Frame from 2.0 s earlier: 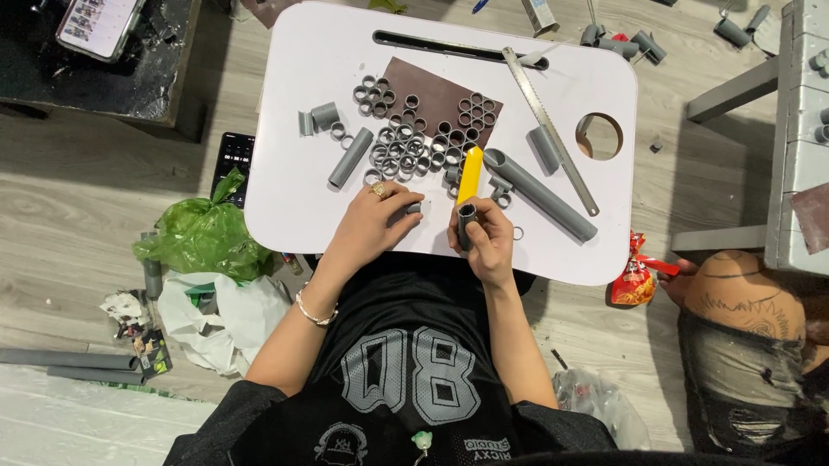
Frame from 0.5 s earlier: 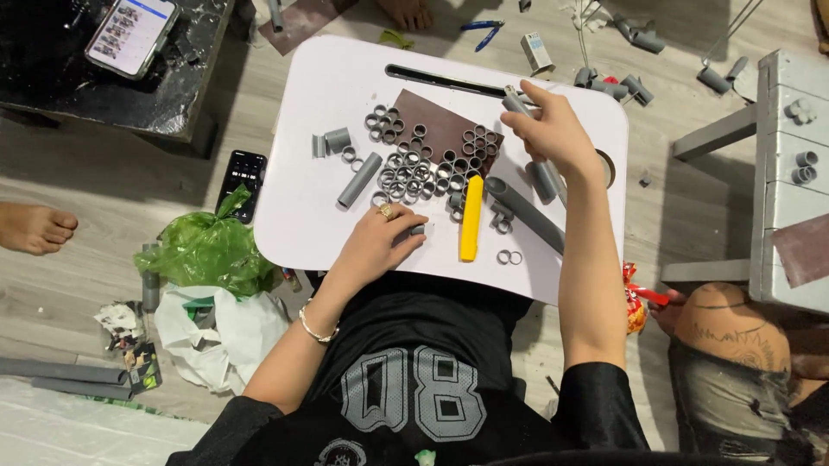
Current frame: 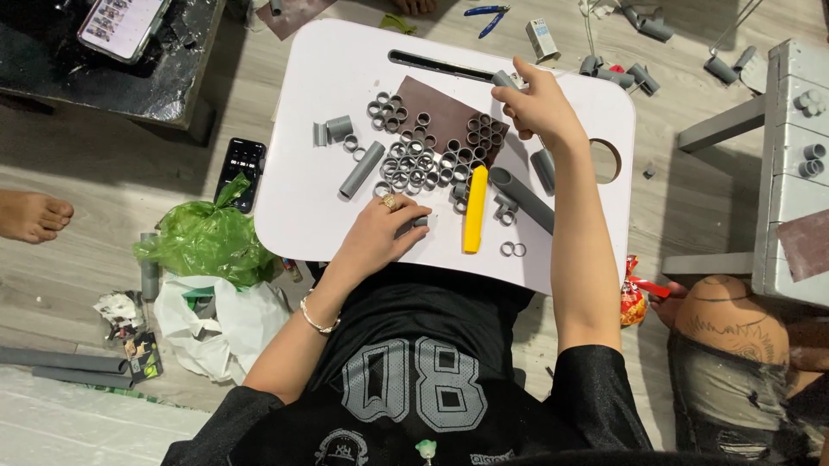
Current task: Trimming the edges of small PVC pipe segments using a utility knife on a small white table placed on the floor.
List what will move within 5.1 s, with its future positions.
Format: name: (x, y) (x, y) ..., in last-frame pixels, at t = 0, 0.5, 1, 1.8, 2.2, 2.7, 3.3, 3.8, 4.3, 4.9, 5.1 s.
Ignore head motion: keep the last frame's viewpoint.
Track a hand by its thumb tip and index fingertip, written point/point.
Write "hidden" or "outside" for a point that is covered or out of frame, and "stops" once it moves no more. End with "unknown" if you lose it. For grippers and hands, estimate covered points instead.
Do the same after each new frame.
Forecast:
grey PVC pipe piece: (508, 87) (510, 91) (507, 83) (504, 149) (505, 221) (497, 229) (496, 230) (496, 229) (491, 230) (497, 222) (501, 224)
right hand: (499, 94)/(514, 62) (500, 91)/(521, 60) (497, 90)/(525, 49) (486, 151)/(490, 136) (491, 213)/(493, 201) (484, 219)/(491, 204) (482, 220)/(488, 205) (483, 221)/(489, 205) (477, 222)/(483, 214) (492, 218)/(488, 209) (499, 218)/(492, 218)

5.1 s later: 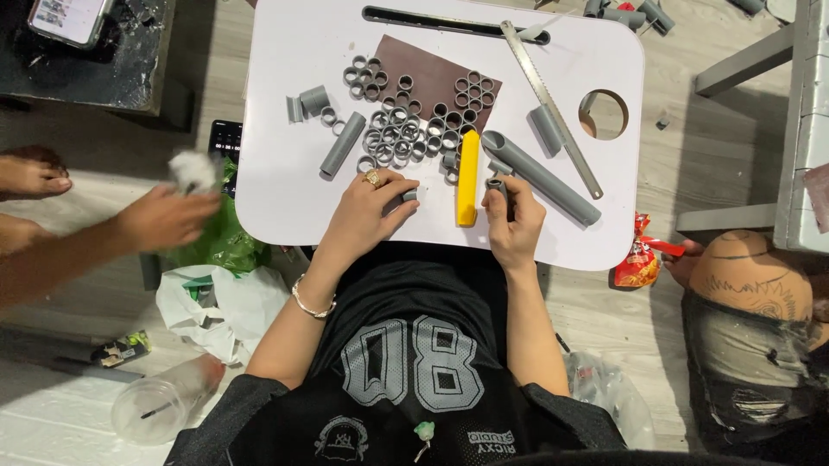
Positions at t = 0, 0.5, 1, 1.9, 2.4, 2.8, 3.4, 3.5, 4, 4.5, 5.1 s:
grey PVC pipe piece: (496, 193) (518, 192) (514, 202) (508, 190) (506, 191) (503, 189) stops
right hand: (494, 186)/(486, 186) (530, 190)/(517, 168) (519, 193)/(521, 181) (506, 190)/(512, 178) (502, 193)/(494, 181) (499, 190)/(491, 180) stops

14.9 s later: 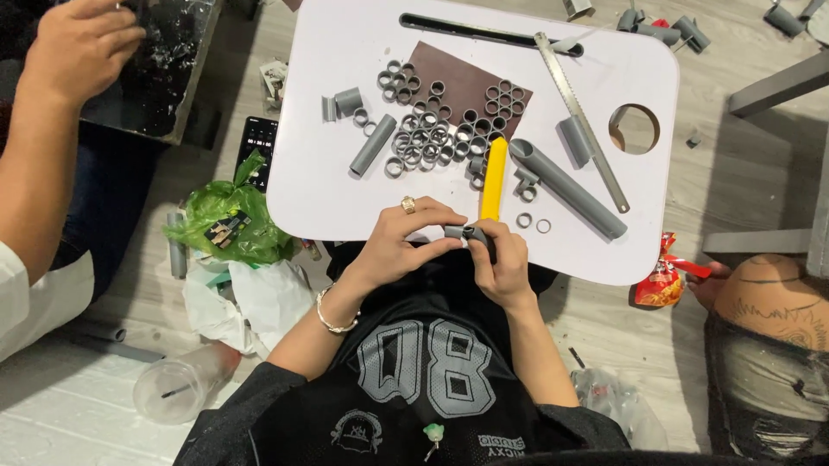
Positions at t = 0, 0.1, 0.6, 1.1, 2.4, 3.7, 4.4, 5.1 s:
grey PVC pipe piece: (478, 238) (476, 237) (475, 243) (462, 250) (430, 191) (432, 212) (435, 207) (441, 205)
short grey PVC segment: (453, 232) (454, 230) (450, 236) (448, 242) (417, 194) (415, 212) (419, 208) (423, 203)
grey PVC ring: (527, 194) (527, 194) (527, 194) (527, 194) (527, 194) (443, 211) stops
left hand: (458, 244)/(462, 223) (460, 244)/(464, 224) (459, 246)/(463, 233) (452, 260)/(451, 241) (438, 210)/(436, 191) (433, 219)/(438, 205) (434, 216)/(437, 197) (424, 214)/(426, 191)
right hand: (469, 235)/(468, 230) (468, 235)/(467, 230) (470, 242)/(466, 236) (459, 247)/(453, 232) (505, 207)/(509, 193) (445, 218)/(448, 199) (443, 214)/(444, 197) (439, 217)/(442, 194)

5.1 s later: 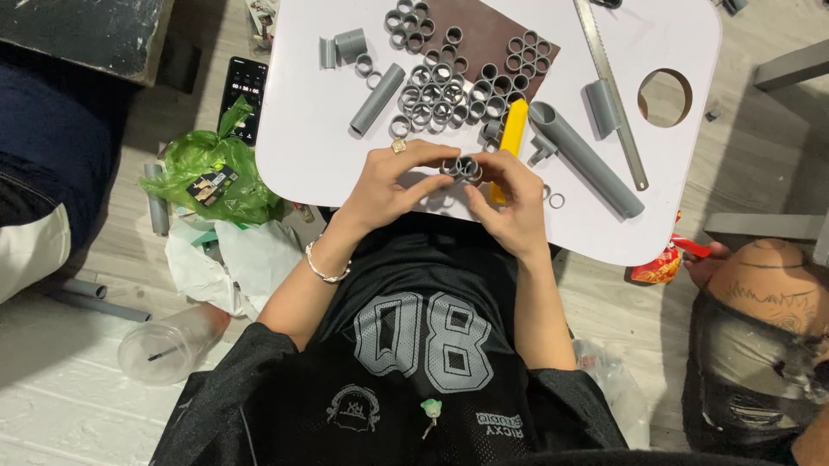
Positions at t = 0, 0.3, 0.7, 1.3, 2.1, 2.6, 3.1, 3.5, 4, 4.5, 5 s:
grey PVC pipe piece: (468, 170) (458, 172) (456, 192) (542, 228) (629, 214) (549, 210) (540, 206) (572, 196) (572, 196) (566, 192) (570, 197)
short grey PVC segment: (449, 167) (444, 156) (406, 124) (431, 137) (458, 149) stops
grey PVC ring: (473, 172) (473, 169) (469, 179) (555, 226) (646, 219) (566, 199) (553, 193) (588, 196) (586, 200) (580, 199) (572, 210)
narrow grey PVC ring: (545, 193) (545, 193) (545, 193) (545, 193) (552, 219) (548, 199) (544, 201) (476, 172) (480, 178) (512, 196) (550, 216)
left hand: (449, 179)/(454, 152) (447, 174)/(448, 142) (413, 138)/(414, 104) (470, 158)/(483, 138) (547, 217)/(553, 202) (537, 202)/(547, 191) (533, 207)/(544, 191) (471, 184)/(474, 177) (480, 174)/(479, 159) (537, 171)/(538, 148) (548, 216)/(554, 203)
right hand: (462, 182)/(468, 156) (448, 199)/(450, 178) (450, 204)/(452, 208) (524, 231)/(525, 221) (612, 218)/(607, 208) (537, 210)/(539, 207) (526, 207)/(528, 203) (557, 200)/(558, 198) (563, 200)/(556, 196) (557, 199)/(549, 204) (552, 206)/(571, 195)

